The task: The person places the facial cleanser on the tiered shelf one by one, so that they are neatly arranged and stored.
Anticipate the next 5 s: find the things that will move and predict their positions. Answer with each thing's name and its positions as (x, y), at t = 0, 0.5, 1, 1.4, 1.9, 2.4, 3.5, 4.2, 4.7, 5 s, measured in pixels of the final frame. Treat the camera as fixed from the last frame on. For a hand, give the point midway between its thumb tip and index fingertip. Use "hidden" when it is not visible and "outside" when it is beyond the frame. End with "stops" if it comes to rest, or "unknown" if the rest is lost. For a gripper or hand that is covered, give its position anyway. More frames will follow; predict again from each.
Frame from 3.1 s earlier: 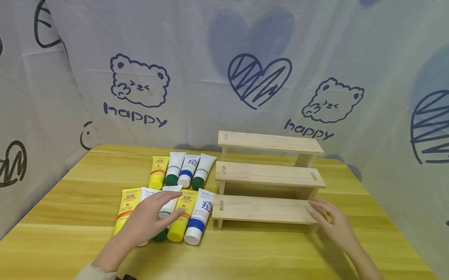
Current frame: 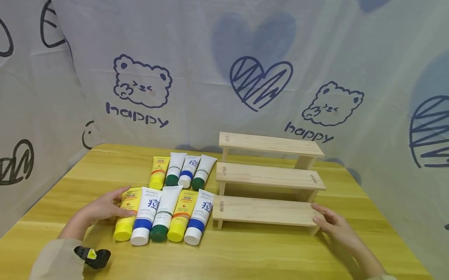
yellow cleanser tube: (128, 214) (126, 212) (123, 211) (121, 203) (128, 192) (145, 176) (193, 160) (228, 132) (244, 121) (251, 120)
left hand: (136, 195) (139, 198) (136, 198) (131, 190) (138, 178) (151, 164) (199, 152) (231, 127) (247, 116) (254, 118)

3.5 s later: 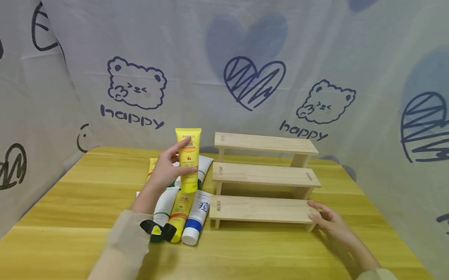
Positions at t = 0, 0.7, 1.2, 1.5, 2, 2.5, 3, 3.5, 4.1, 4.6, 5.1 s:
yellow cleanser tube: (189, 160) (223, 132) (239, 120) (246, 120) (261, 119) (265, 121) (265, 121) (271, 120) (292, 120) (300, 120) (300, 120)
left hand: (195, 152) (227, 127) (242, 116) (249, 117) (263, 118) (259, 116) (255, 129) (261, 132) (278, 138) (285, 140) (276, 137)

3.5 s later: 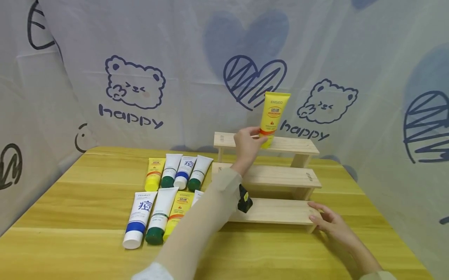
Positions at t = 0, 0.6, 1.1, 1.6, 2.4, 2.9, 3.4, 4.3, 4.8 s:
yellow cleanser tube: (272, 120) (292, 120) (301, 120) stops
left hand: (262, 133) (279, 138) (285, 141) (276, 138) (253, 149) (227, 154) (200, 161) (157, 173) (145, 191)

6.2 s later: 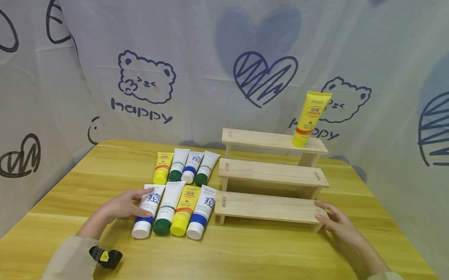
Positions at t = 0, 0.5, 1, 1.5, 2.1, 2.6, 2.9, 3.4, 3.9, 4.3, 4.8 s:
white cleanser tube with blue band: (148, 211) (147, 210) (145, 209) (142, 202) (151, 185) (171, 167) (185, 159) (205, 144) (223, 129) (237, 115) (254, 111)
left hand: (156, 198) (158, 200) (156, 201) (153, 194) (160, 178) (177, 163) (189, 156) (208, 142) (224, 129) (240, 116) (256, 115)

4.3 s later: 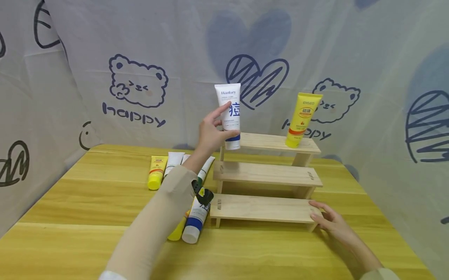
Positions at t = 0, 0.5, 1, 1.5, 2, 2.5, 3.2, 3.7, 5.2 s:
white cleanser tube with blue band: (230, 117) (246, 113) (253, 115) (257, 117) (258, 116) (268, 115) stops
left hand: (233, 118) (249, 117) (256, 120) (251, 119) (252, 126) (257, 129) (252, 129) (243, 131) (187, 160)

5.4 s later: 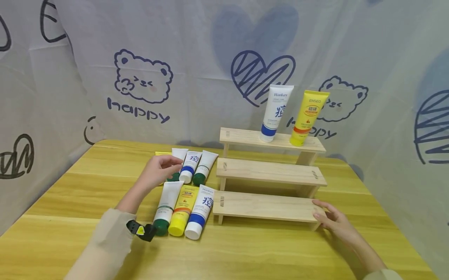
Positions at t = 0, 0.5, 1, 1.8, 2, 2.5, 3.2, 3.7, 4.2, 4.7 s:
white cleanser tube with green cap: (166, 208) (166, 208) (166, 208) (166, 210) (166, 210) (165, 210) (164, 209) (160, 203) (167, 195) (179, 181)
left hand: (182, 163) (168, 181) (169, 188) (174, 190) (173, 191) (175, 194) (174, 196) (170, 192) (176, 183) (186, 169)

